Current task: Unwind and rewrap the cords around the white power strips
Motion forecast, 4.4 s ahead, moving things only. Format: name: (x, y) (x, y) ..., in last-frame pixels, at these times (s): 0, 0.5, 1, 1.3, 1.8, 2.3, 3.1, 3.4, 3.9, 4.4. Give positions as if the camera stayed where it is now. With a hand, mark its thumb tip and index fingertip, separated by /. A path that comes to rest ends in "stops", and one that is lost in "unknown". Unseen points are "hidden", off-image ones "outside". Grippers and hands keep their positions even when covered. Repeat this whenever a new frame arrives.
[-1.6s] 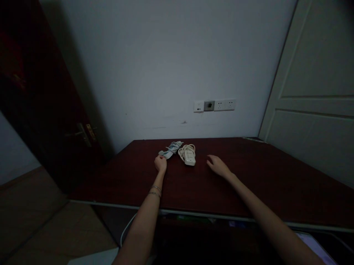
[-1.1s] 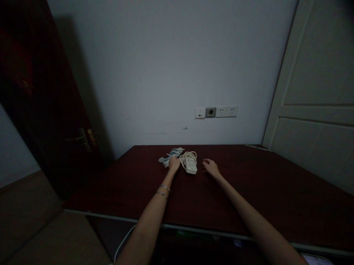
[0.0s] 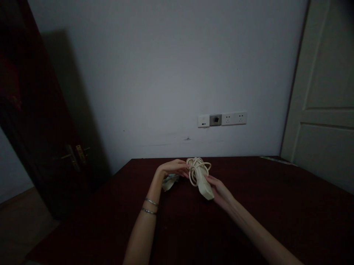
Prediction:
cream-white power strip with cord: (202, 180) (206, 177) (204, 183) (204, 187) (206, 184) (206, 182) (208, 184) (208, 184) (212, 173) (214, 151)
left hand: (191, 167)/(191, 172) (188, 162)/(188, 158) (193, 167)/(194, 165) (192, 169)/(193, 167) (193, 165)/(194, 158) (193, 168)/(194, 163) (192, 163)/(192, 156) (194, 163)/(194, 160) (188, 166)/(189, 161) (202, 179)/(210, 174)
right hand: (203, 177)/(201, 174) (209, 176)/(206, 169) (205, 179)/(201, 174) (201, 188)/(200, 177) (203, 183)/(204, 173) (203, 180)/(206, 171) (209, 178)/(203, 175) (209, 178)/(201, 175) (214, 168)/(205, 164) (216, 144)/(201, 143)

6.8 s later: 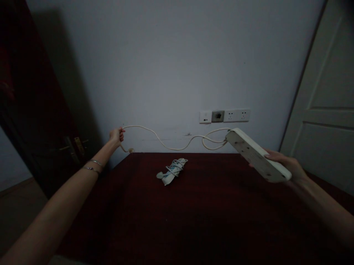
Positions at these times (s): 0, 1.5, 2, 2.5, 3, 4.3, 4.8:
cream-white power strip with cord: (257, 155) (223, 163) (254, 169) (232, 172) (219, 179) (227, 185) (245, 188)
left hand: (123, 127)/(124, 130) (216, 151)/(211, 129) (179, 131)/(183, 125) (171, 151)/(175, 152) (170, 173)/(168, 173) (162, 165)/(158, 165) (153, 145)/(154, 146)
right hand: (262, 155)/(251, 148) (243, 159)/(212, 155) (270, 172)/(251, 162) (234, 176)/(229, 166) (221, 183)/(218, 173) (185, 167)/(189, 170) (210, 158)/(214, 164)

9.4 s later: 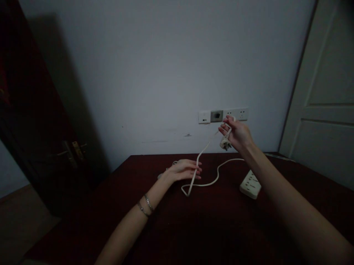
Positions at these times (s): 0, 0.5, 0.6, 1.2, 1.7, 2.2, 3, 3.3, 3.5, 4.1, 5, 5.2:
cream-white power strip with cord: (252, 183) (251, 185) (251, 185) (252, 186) (252, 187) (252, 188) (255, 192) (209, 170) (250, 176) (209, 171) (259, 189) (260, 189)
left hand: (199, 170)/(203, 166) (199, 164)/(196, 167) (197, 157)/(194, 159) (191, 144)/(196, 155) (189, 139)/(185, 152) (178, 144)/(188, 153) (183, 144)/(188, 145) (191, 148)/(190, 149) (184, 142)/(187, 149) (177, 130)/(184, 138) (191, 144)/(192, 142) (195, 156)/(197, 151)
right hand: (227, 119)/(230, 118) (205, 157)/(199, 159) (204, 159)/(198, 163) (207, 143)/(207, 151) (202, 143)/(207, 152) (214, 130)/(221, 141) (216, 130)/(221, 141) (209, 132)/(216, 143) (213, 133)/(217, 146) (212, 144)/(206, 143) (206, 125)/(211, 135) (219, 119)/(221, 128)

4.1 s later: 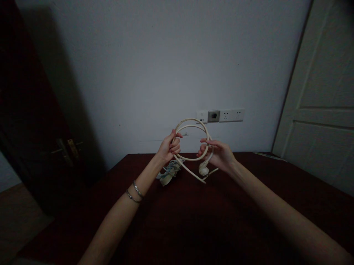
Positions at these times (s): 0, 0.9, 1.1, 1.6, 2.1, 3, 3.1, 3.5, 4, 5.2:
cream-white power strip with cord: (205, 169) (251, 186) (252, 186) (251, 186) (215, 185) (196, 201) (194, 198) (194, 194) stops
left hand: (174, 129)/(181, 137) (188, 143)/(189, 141) (191, 154)/(194, 149) (194, 166)/(194, 170) (178, 153)/(179, 157) (203, 158)/(203, 152) (202, 157)/(200, 147) (191, 158)/(195, 155) (188, 152)/(190, 155) (184, 167)/(191, 164)
right hand: (208, 143)/(203, 142) (203, 124)/(208, 135) (215, 118)/(217, 128) (229, 109)/(232, 119) (243, 109)/(245, 118) (196, 144)/(196, 157) (199, 142)/(196, 162) (194, 154)/(197, 160) (192, 152)/(197, 154) (194, 151)/(200, 152)

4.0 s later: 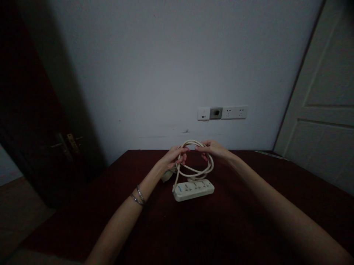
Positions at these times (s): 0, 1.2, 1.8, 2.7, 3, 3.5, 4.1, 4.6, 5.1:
cream-white power strip with cord: (194, 190) (195, 189) (201, 187) (202, 192) (203, 197) stops
left hand: (189, 149)/(190, 152) (184, 164)/(191, 161) (180, 141)/(181, 150) (185, 152)/(182, 157) (191, 153)/(191, 137) (182, 137)/(178, 142) (181, 138)/(179, 144) (177, 140)/(179, 141) (180, 141)/(179, 144)
right hand: (193, 149)/(197, 151) (195, 148)/(201, 150) (198, 150)/(200, 141) (193, 137)/(195, 143) (189, 144)/(198, 147) (198, 161)/(195, 158) (194, 146)/(200, 148) (196, 142)/(199, 151) (191, 144)/(197, 153)

